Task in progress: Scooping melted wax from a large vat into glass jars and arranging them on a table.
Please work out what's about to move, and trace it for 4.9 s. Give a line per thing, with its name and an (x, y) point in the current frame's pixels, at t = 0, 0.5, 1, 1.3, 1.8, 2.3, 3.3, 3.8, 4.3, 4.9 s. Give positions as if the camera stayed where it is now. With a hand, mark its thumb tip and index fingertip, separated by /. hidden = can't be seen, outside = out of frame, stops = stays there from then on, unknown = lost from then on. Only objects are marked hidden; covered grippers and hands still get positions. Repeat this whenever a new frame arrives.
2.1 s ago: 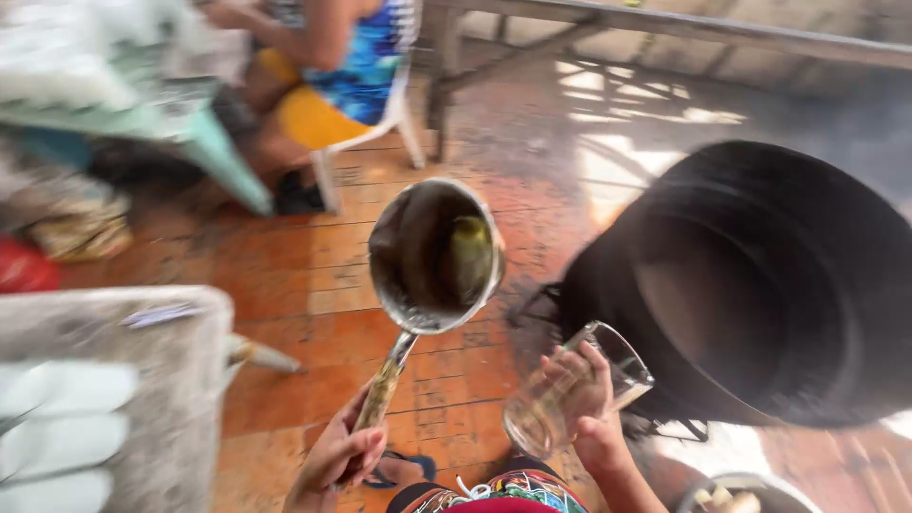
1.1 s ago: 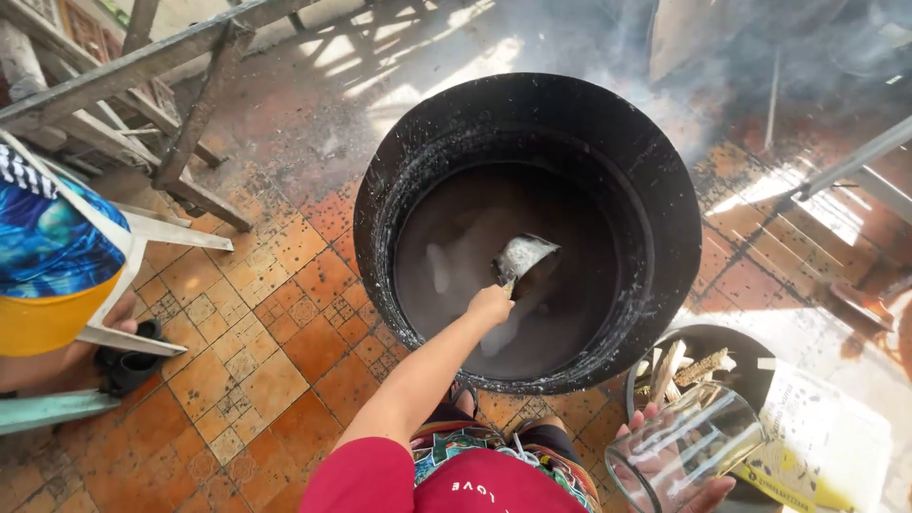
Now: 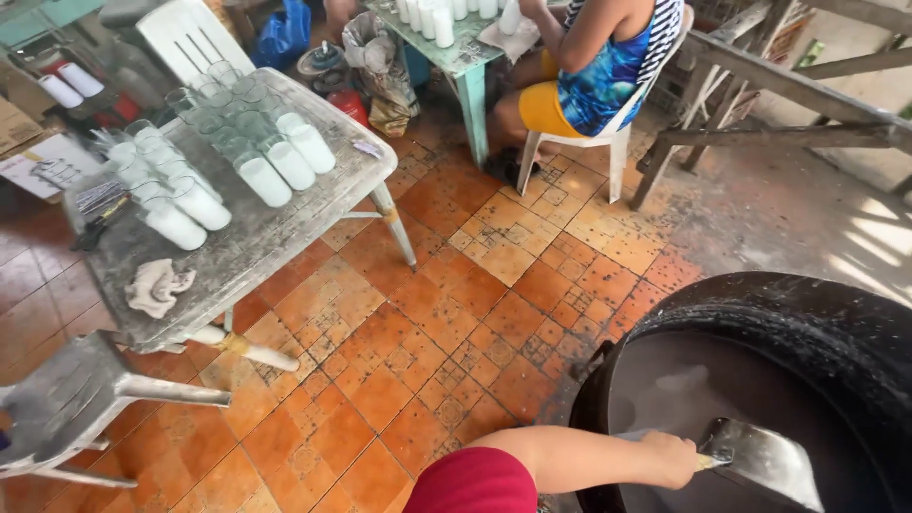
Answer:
metal saucepan ladle with wooden handle: (760, 462) (754, 456) (746, 453) (763, 484) outside outside outside (907, 373) outside outside
tall clear glass jar: hidden hidden outside outside outside outside outside (816, 495) (815, 485) (833, 491)
left hand: (678, 469)/(679, 461) (678, 460)/(681, 455) (697, 486)/(691, 473) (707, 507)/(693, 484) outside outside (681, 381)/(686, 379) (663, 368)/(674, 363) (667, 353)/(682, 347) (685, 351)/(710, 339)

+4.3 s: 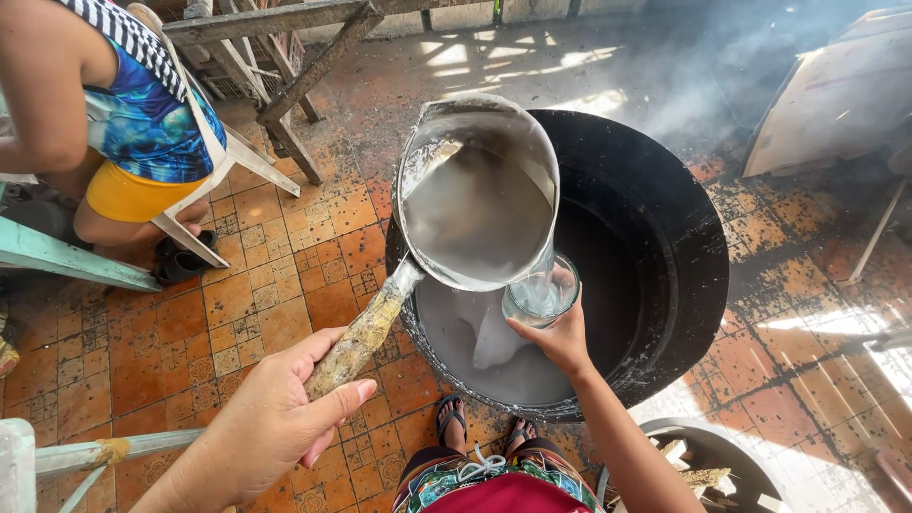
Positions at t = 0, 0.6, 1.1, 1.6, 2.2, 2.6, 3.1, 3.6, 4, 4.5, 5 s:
metal saucepan ladle with wooden handle: (476, 195) (487, 178) (507, 169) (526, 168) (558, 180) (622, 203) (693, 246) (669, 178) (575, 205) (567, 268) (577, 200)
tall clear glass jar: (540, 291) (547, 287) (557, 284) (565, 285) (574, 290) (583, 297) (611, 301) (638, 305) (700, 344) (769, 386) (709, 303)
left hand: (374, 387)/(384, 353) (379, 375)/(389, 329) (388, 376)/(393, 321) (396, 385)/(392, 325) (415, 410)/(407, 335) (432, 415)/(437, 352) (457, 410)/(475, 354) (507, 377)/(505, 316) (530, 269)/(525, 270) (543, 313)/(532, 311) (505, 297)/(512, 295)
right hand: (511, 321)/(548, 273) (516, 317)/(553, 267) (524, 316)/(562, 270) (532, 317)/(570, 268) (540, 323)/(582, 271) (549, 326)/(596, 269) (570, 328)/(604, 281) (600, 327)/(653, 282) (651, 363)/(707, 332) (717, 386)/(780, 369) (667, 325)/(746, 285)

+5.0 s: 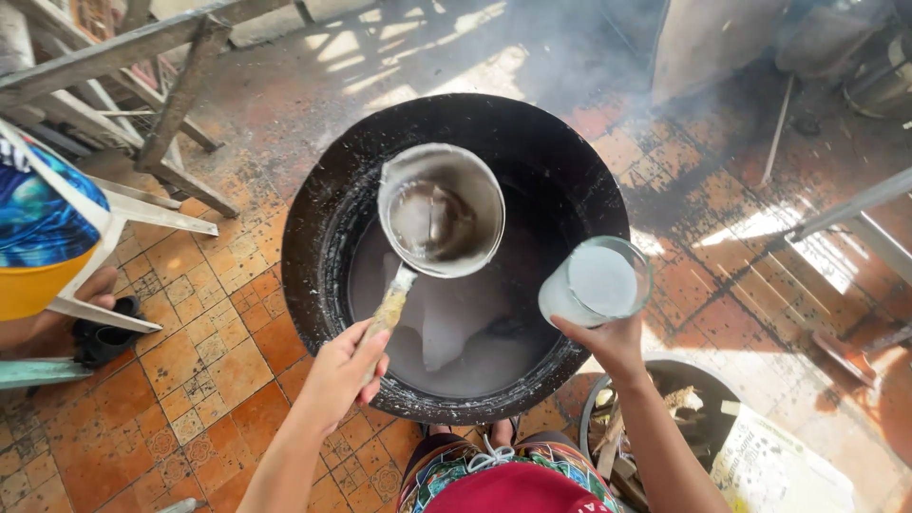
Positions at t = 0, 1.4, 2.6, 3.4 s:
metal saucepan ladle with wooden handle: (440, 211) (375, 135) (403, 280) (349, 271)
tall clear glass jar: (594, 284) (477, 261) (560, 360) (477, 423)
left hand: (387, 336)/(400, 326) (340, 455)/(308, 390) (402, 339)/(399, 347) (370, 364)/(346, 338)
right hand: (559, 316)/(626, 256) (448, 313)/(488, 228) (534, 398)/(576, 326) (456, 473)/(488, 377)

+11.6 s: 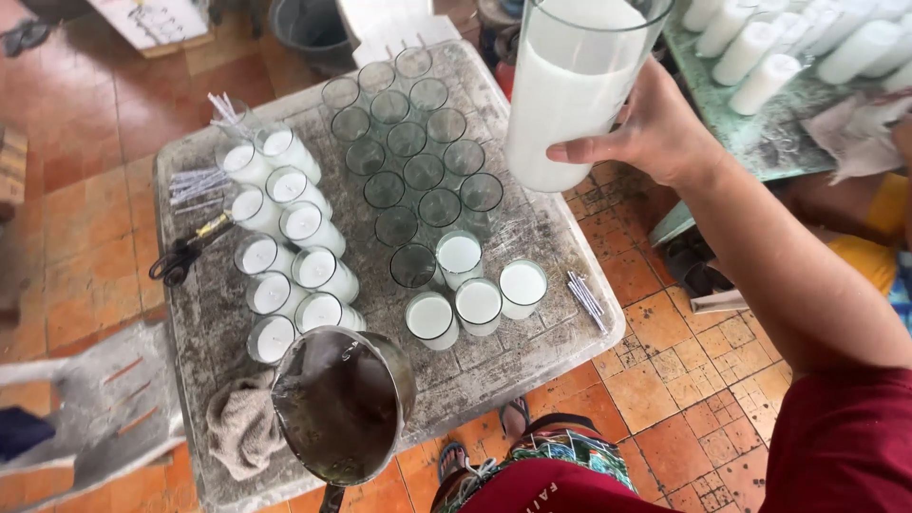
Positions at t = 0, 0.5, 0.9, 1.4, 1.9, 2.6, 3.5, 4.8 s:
tall clear glass jar: (573, 88) (762, 459) outside outside outside hidden hidden outside
right hand: (554, 158)/(558, 48) outside/(795, 422) outside outside outside unknown

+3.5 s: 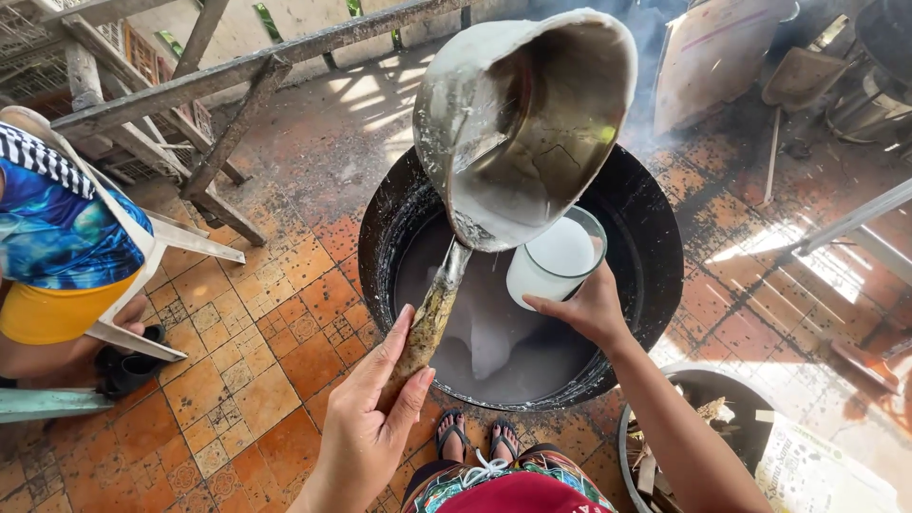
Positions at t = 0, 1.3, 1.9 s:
metal saucepan ladle with wooden handle: (522, 131) (491, 221) (441, 264)
tall clear glass jar: (556, 258) (626, 354) (548, 388)
left hand: (428, 378)/(405, 314) (463, 320)/(448, 293) (431, 344)/(416, 321)
right hand: (529, 298)/(570, 235) (598, 385)/(649, 323) (526, 430)/(557, 350)

